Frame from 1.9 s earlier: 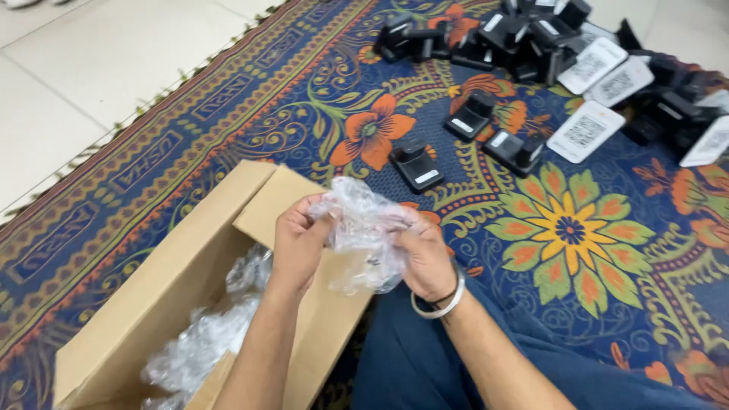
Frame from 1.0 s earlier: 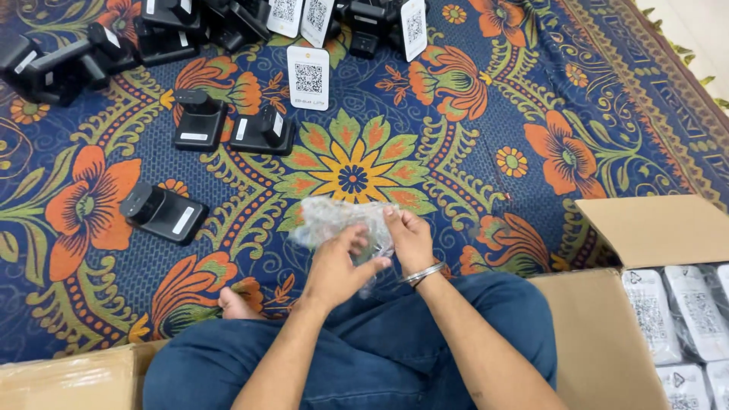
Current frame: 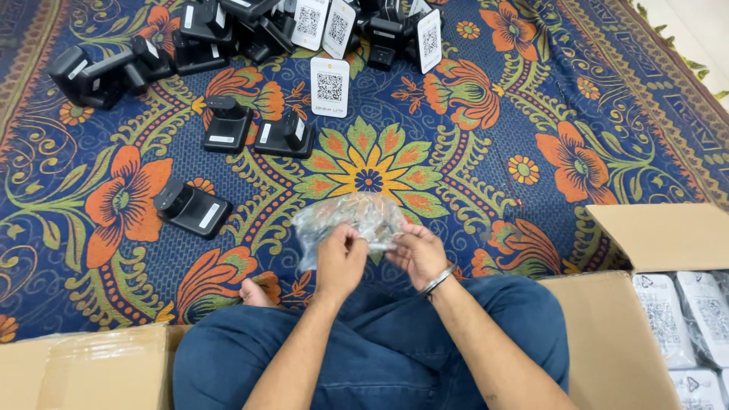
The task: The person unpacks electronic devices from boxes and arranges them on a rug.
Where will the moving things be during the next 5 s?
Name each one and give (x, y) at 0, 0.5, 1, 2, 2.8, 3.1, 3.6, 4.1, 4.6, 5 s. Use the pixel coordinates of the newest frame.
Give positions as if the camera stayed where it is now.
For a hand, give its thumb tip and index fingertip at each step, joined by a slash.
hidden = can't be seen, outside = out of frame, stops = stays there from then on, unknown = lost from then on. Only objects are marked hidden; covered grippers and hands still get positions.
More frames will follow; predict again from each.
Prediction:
clear plastic bag: (347, 222) (360, 215) (223, 190) (149, 191) (286, 232) (277, 236) (301, 251) (304, 261) (349, 213) (359, 227)
black QR code speaker device: (194, 207) (194, 207) (223, 204) (271, 199) (368, 208) (367, 207) (369, 217) (350, 256) (356, 224) (357, 228)
left hand: (363, 238)/(361, 242) (336, 222)/(327, 203) (172, 176)/(168, 165) (169, 207)/(173, 197) (314, 228)/(308, 222) (315, 224)/(308, 218) (310, 207)/(312, 202) (319, 215)/(323, 217) (382, 237)/(380, 229) (410, 263)/(414, 257)
right hand: (400, 234)/(402, 227) (386, 242)/(399, 218) (307, 168)/(290, 169) (300, 219)/(303, 209) (397, 202)/(396, 216) (390, 183)/(391, 206) (407, 227)/(381, 230) (378, 252)/(370, 245) (381, 258)/(373, 243) (389, 246)/(375, 243)

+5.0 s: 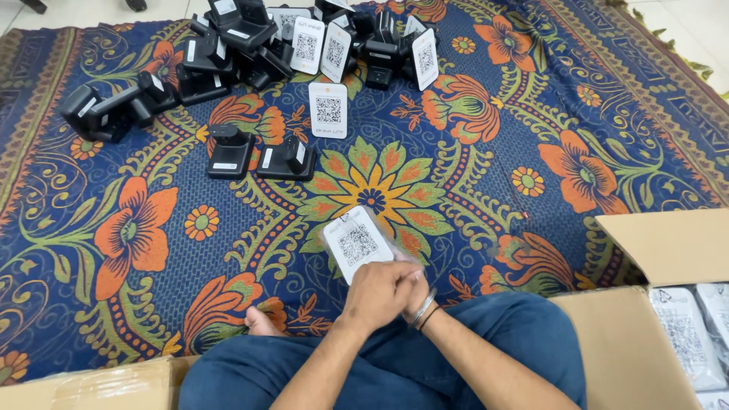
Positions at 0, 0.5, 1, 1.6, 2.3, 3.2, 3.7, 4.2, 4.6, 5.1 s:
clear plastic bag: (361, 241) (367, 266) (369, 256) (363, 272) (358, 268) (455, 256) outside outside outside outside
black QR code speaker device: (359, 243) (365, 251) (368, 253) (357, 257) (357, 259) (456, 256) outside outside outside outside
left hand: (414, 275)/(418, 269) (372, 259)/(366, 250) (327, 256)/(323, 249) (334, 259)/(329, 251) (347, 278)/(325, 266) (434, 277)/(440, 263) outside outside outside outside
right hand: (392, 259)/(378, 256) (375, 261)/(394, 225) (412, 244)/(410, 238) (418, 256)/(415, 253) (372, 267)/(361, 242) (467, 278)/(457, 268) outside outside outside outside

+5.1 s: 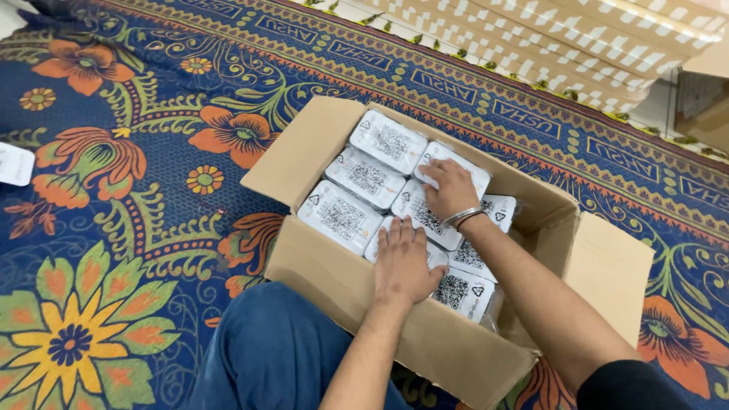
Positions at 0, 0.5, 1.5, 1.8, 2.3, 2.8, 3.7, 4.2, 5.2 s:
clear plastic bag: (453, 173) (407, 217) hidden hidden hidden hidden hidden hidden hidden
black QR code speaker device: (453, 173) (407, 217) hidden hidden hidden hidden hidden hidden hidden
left hand: (441, 267)/(416, 225) (50, 361)/(46, 343) outside outside outside outside outside outside outside
right hand: (429, 187)/(423, 167) (141, 342)/(127, 329) outside outside outside (41, 385)/(18, 384) outside outside outside

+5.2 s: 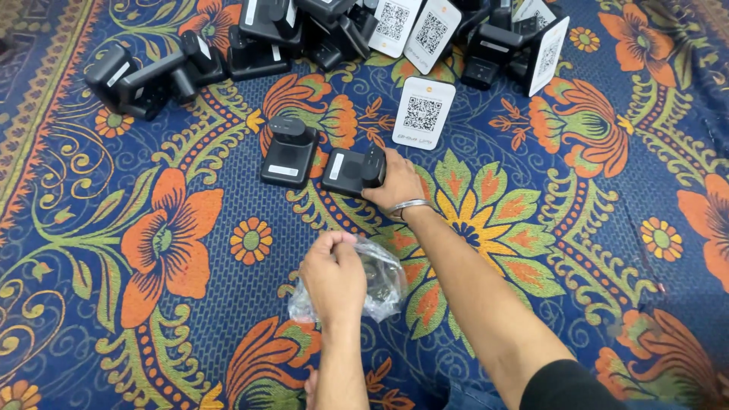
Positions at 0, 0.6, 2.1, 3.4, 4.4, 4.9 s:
clear plastic bag: (359, 282) (397, 326) outside outside outside outside
black QR code speaker device: (354, 171) (516, 341) outside (468, 388) outside (462, 409)
left hand: (341, 240)/(348, 233) (402, 262)/(391, 264) (412, 325)/(399, 321) outside outside outside/(407, 367)
right hand: (364, 196)/(384, 148) (515, 370)/(518, 312) outside/(522, 390) (484, 396)/(476, 371) outside/(536, 408) outside/(495, 347)

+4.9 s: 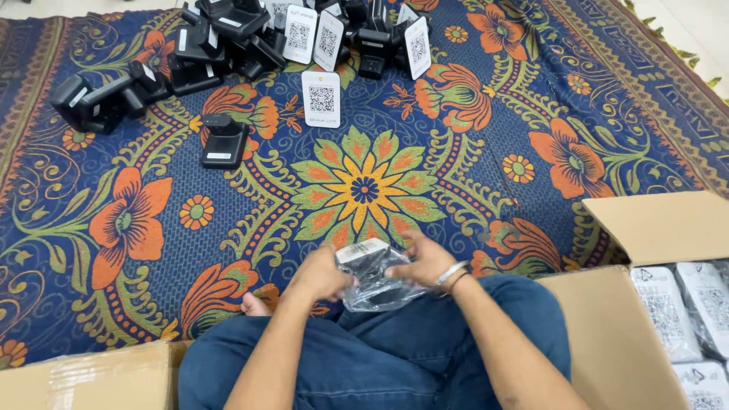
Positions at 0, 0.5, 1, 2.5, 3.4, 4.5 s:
clear plastic bag: (376, 277) (369, 263) (390, 208) outside outside hidden
black QR code speaker device: (369, 264) (366, 253) (390, 208) outside outside hidden
black QR code speaker device: (224, 142) (224, 142) (224, 142) (224, 142) (224, 142) (245, 123)
left hand: (359, 282)/(335, 258) (357, 266)/(343, 275) (382, 228)/(385, 211) outside (407, 232)/(407, 228) (256, 113)/(224, 101)
right hand: (388, 275)/(401, 234) (380, 258)/(372, 238) (420, 261)/(454, 218) outside (503, 298)/(509, 264) (325, 92)/(328, 81)

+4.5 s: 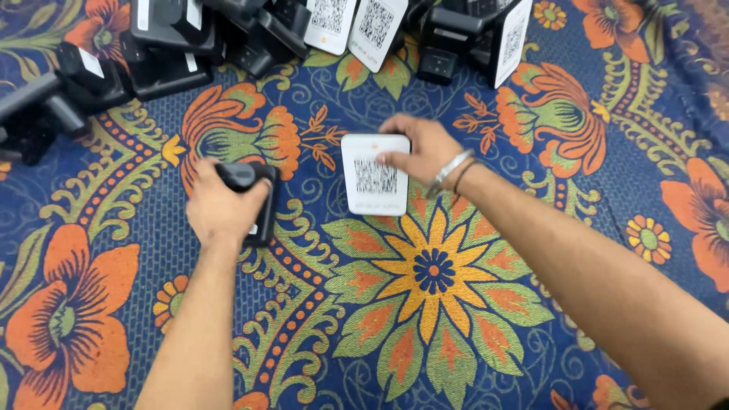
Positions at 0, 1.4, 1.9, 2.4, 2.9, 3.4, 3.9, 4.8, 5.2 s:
black QR code speaker device: (248, 202) (378, 306) stops
black QR code speaker device: (376, 174) hidden hidden (445, 295) stops
black QR code speaker device: (171, 19) hidden (211, 5) (258, 157) (347, 269) (332, 237) stops
pair of black QR code speaker devices: hidden (324, 15) outside (315, 60) (425, 206) (458, 161) stops
black QR code speaker device: hidden hidden hidden hidden hidden (402, 94) (402, 94) (358, 155) (364, 149)
black QR code speaker device: (377, 27) (377, 27) (377, 27) (377, 27) (377, 27) (377, 27) (377, 27) (372, 119) (372, 113)
left hand: (266, 182)/(214, 164) (315, 32)/(302, 13) (279, 38)/(245, 15) (305, 188)/(272, 154) (363, 248)/(338, 248) (358, 80)/(327, 60) (366, 68)/(354, 77) (387, 124)/(378, 105) (388, 124)/(376, 109)
right hand: (379, 160)/(382, 138) (329, 29)/(344, 6) (292, 19)/outside (346, 126)/(332, 60) (423, 249)/(432, 168) unknown

